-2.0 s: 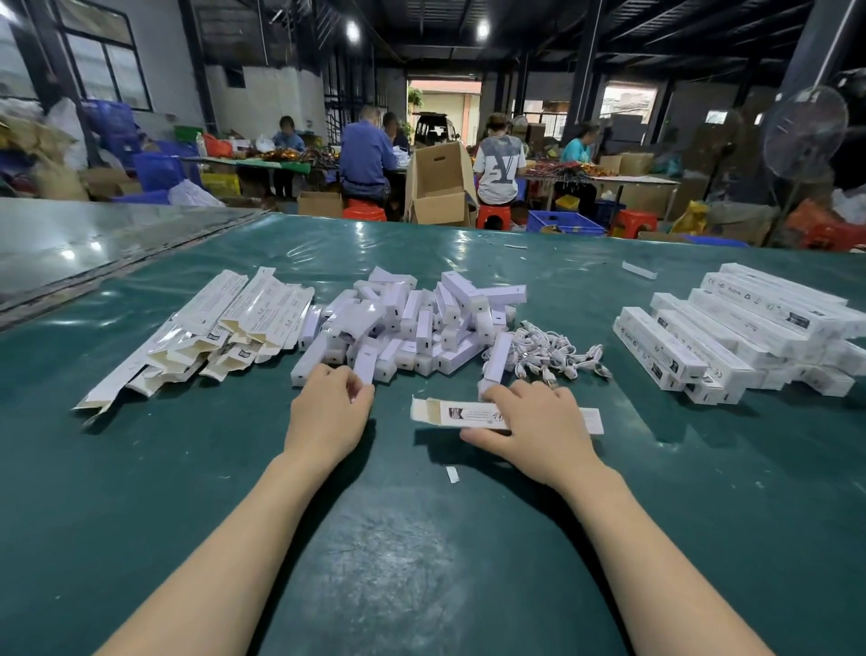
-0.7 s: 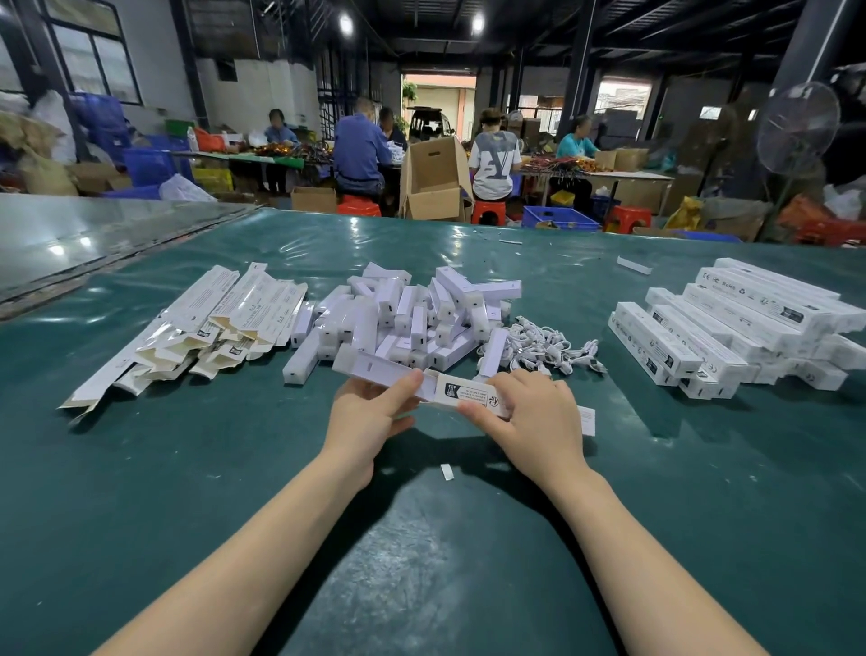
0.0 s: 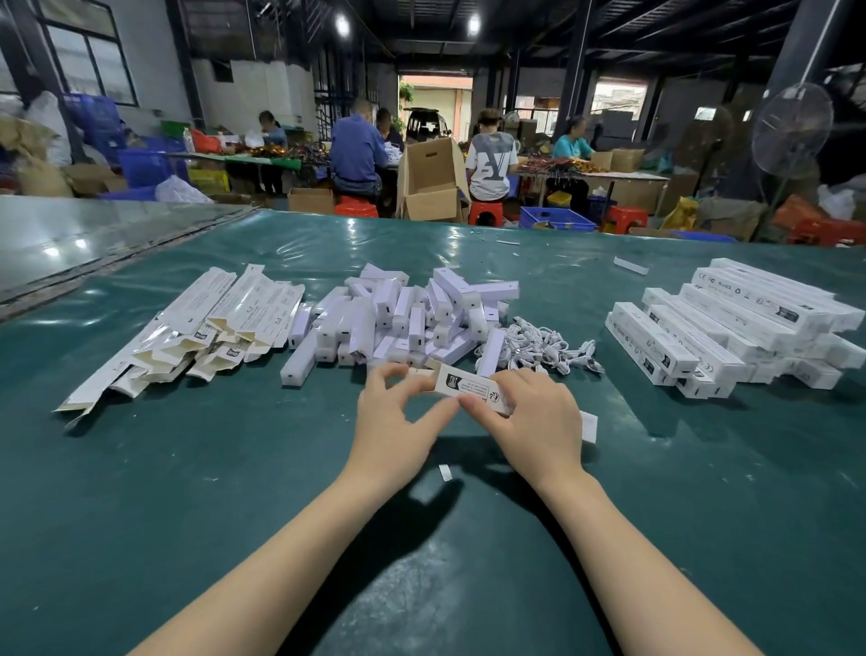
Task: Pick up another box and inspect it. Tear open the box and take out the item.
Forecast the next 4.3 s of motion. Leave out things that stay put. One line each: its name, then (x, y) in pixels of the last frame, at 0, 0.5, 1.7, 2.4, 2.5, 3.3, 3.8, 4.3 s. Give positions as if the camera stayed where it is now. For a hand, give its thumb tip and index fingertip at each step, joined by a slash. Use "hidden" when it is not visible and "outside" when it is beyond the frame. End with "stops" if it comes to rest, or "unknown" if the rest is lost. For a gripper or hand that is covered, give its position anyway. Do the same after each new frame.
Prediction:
long white printed box: (511, 400) (471, 389) (386, 424) (396, 435) (397, 434) (396, 436) stops
coiled white cable: hidden hidden hidden hidden hidden (510, 428) (519, 426) (491, 414)
left hand: (452, 392)/(449, 386) (421, 376)/(418, 372) (408, 438)/(428, 382) (436, 440)/(458, 396) (436, 440)/(458, 396) (426, 439)/(471, 401) (438, 442)/(487, 412) (426, 438)/(492, 429)
right hand: (461, 389)/(492, 399) (461, 388)/(463, 378) (500, 399)/(518, 374) (503, 387)/(523, 358) (502, 390)/(517, 363) (498, 408)/(479, 407) (515, 428)/(519, 422) (485, 418)/(503, 408)

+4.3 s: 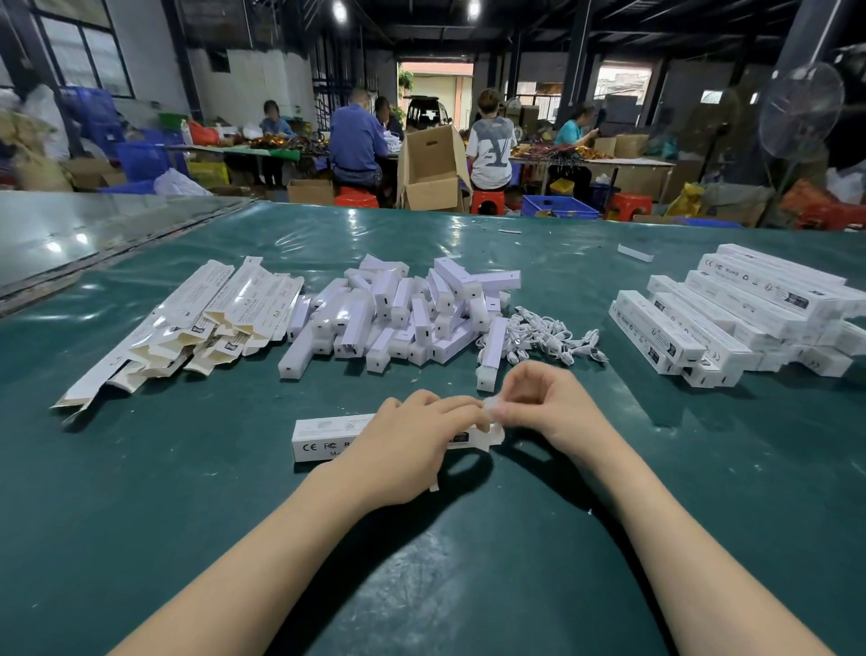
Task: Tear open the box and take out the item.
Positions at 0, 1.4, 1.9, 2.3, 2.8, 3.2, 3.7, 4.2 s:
long white printed box: (390, 431) (379, 425) (384, 423) (383, 423) (382, 417) (387, 413) stops
left hand: (427, 431)/(493, 421) (438, 426)/(432, 401) (441, 426)/(436, 400) (438, 426)/(438, 402) (426, 423)/(438, 394) stops
right hand: (487, 410)/(504, 399) (463, 433)/(462, 424) (468, 425)/(465, 428) (477, 427)/(478, 407) (471, 430)/(459, 418) (478, 415)/(479, 412) (466, 414)/(476, 420) (463, 401)/(470, 397)

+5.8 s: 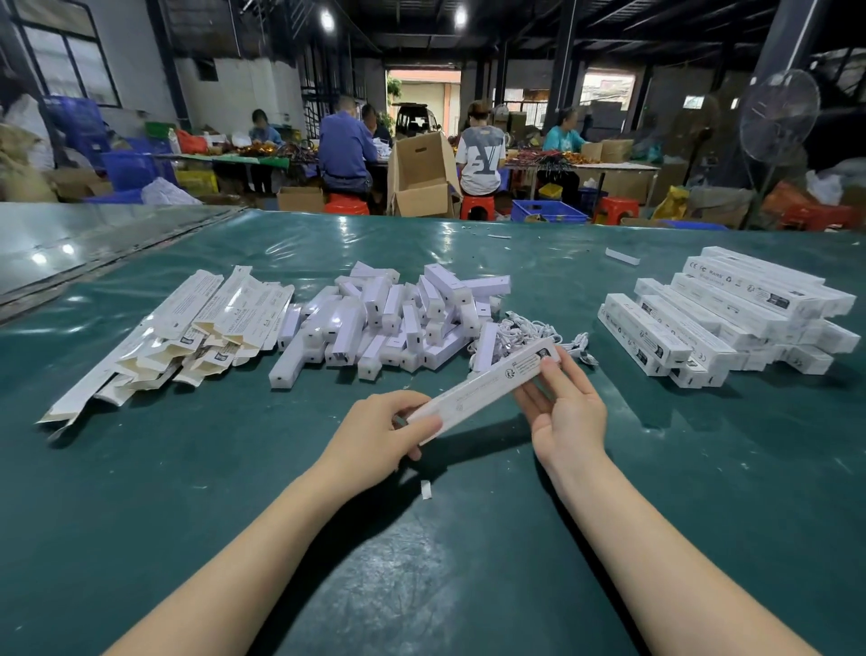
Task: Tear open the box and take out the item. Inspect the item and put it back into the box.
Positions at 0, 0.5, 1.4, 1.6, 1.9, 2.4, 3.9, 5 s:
long white printed box: (480, 390) (489, 398) (613, 269) (698, 280) (680, 293) (682, 302) stops
long white printed box: hidden hidden hidden hidden hidden hidden (267, 318) (544, 365)
left hand: (437, 418)/(445, 413) (456, 435)/(450, 431) (440, 430)/(448, 420) (441, 429)/(449, 423) (444, 431)/(451, 431) (418, 398)/(407, 418) (284, 364)/(265, 367) (414, 420)/(434, 409)
right hand: (534, 359)/(544, 342) (541, 360)/(554, 348) (617, 303)/(639, 282) (714, 307)/(731, 294) (687, 330)/(680, 313) (516, 410)/(503, 409) (515, 406)/(503, 410) (493, 380)/(503, 364)

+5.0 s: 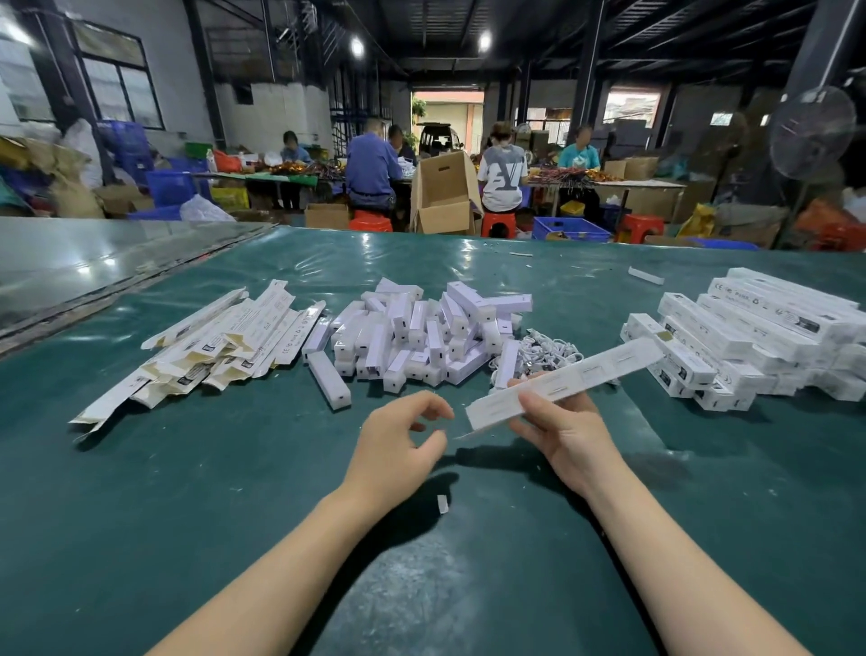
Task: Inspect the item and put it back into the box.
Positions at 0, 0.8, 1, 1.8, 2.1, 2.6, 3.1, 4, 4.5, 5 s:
long white printed box: (566, 383) (544, 397) (550, 396) (549, 397) (531, 395) (531, 397) (531, 396) (544, 385) (569, 380) (562, 385)
left hand: (437, 432)/(457, 422) (450, 418)/(450, 411) (450, 409)/(456, 412) (448, 419)/(451, 413) (430, 414)/(444, 407) (427, 405)/(424, 397) (420, 389)/(417, 390) (438, 418)/(454, 354) (488, 459)/(490, 361) (509, 476)/(471, 352)
right hand: (515, 396)/(524, 380) (501, 423)/(496, 386) (501, 425)/(494, 387) (496, 413)/(480, 393) (537, 373)/(503, 381) (528, 399)/(515, 379) (538, 402)/(494, 380) (562, 392)/(507, 379) (593, 385)/(543, 357) (583, 391)/(533, 363)

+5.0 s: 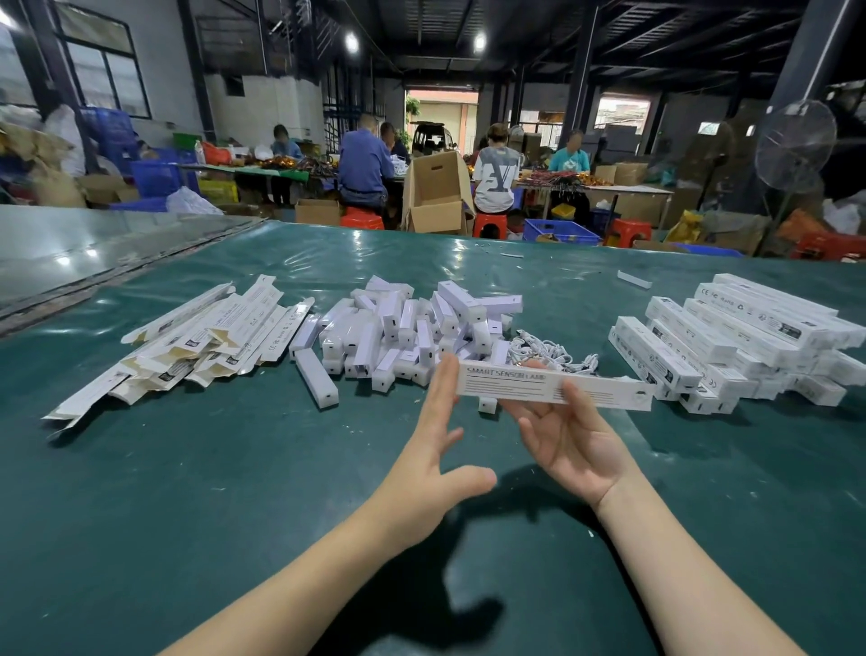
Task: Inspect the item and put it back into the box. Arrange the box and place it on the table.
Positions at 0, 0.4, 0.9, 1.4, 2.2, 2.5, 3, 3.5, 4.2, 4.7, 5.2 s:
long white printed box: (552, 385) (538, 383) (547, 379) (596, 397) (447, 371) (480, 418) (447, 411) (442, 408) (453, 413) (454, 398) (405, 383)
white bar lamp: (492, 375) (492, 375) (492, 375) (492, 375) (492, 375) (492, 372) (562, 390) (558, 374) (553, 379) hidden hidden
left hand: (498, 477)/(462, 352) (480, 467)/(455, 353) (502, 476)/(478, 351) (517, 510)/(529, 405) (440, 405)/(429, 403) (473, 470)/(446, 392) (438, 433)/(431, 437) (433, 434)/(409, 431) (436, 418)/(400, 425) (426, 400)/(421, 421) (410, 384)/(414, 382)
right hand: (573, 392)/(524, 364) (562, 394)/(514, 361) (585, 384)/(510, 369) (613, 366)/(563, 383) (479, 413)/(497, 399) (471, 429)/(485, 391) (582, 392)/(599, 389) (573, 380)/(598, 373) (566, 373)/(587, 355) (510, 365)/(507, 351) (500, 398)/(512, 369)

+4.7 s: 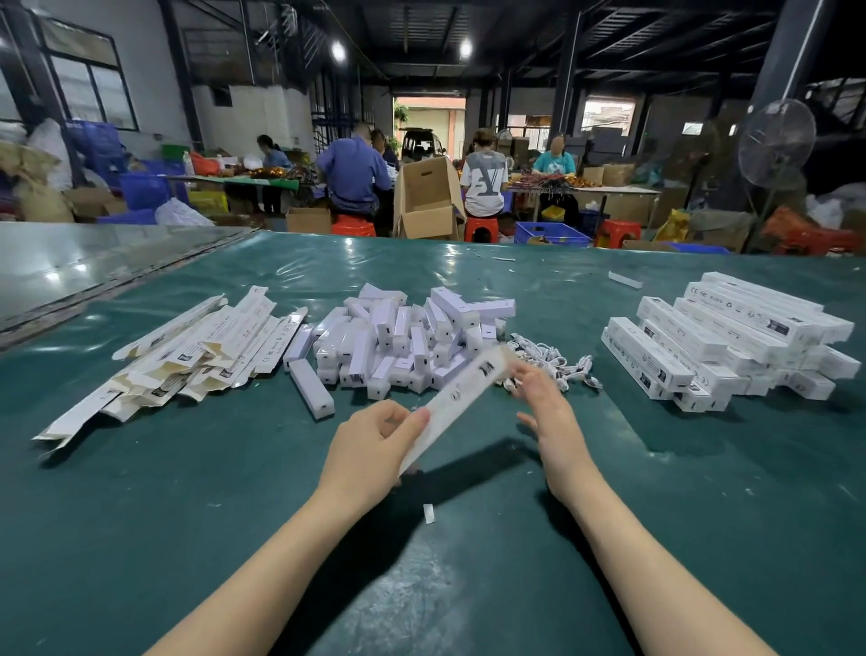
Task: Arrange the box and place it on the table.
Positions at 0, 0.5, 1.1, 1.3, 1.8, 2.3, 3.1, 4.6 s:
long white printed box: (451, 404) (401, 391) (431, 375) (426, 387) (405, 429) (424, 438) (428, 439) (434, 425)
coiled white cable: hidden hidden (510, 402) (515, 405) (514, 422) (527, 420) (525, 442) (525, 442)
left hand: (423, 407)/(418, 430) (406, 392)/(410, 390) (422, 421)/(409, 391) (410, 422)/(401, 385) (394, 436)/(397, 415) (412, 442)/(414, 408) (410, 441)/(416, 419) (412, 440)/(409, 413)
right hand: (506, 370)/(502, 356) (497, 403)/(508, 373) (519, 398)/(521, 391) (528, 398)/(524, 401) (520, 419)/(515, 413) (538, 392)/(558, 397) (502, 418)/(504, 418) (503, 409)/(503, 406)

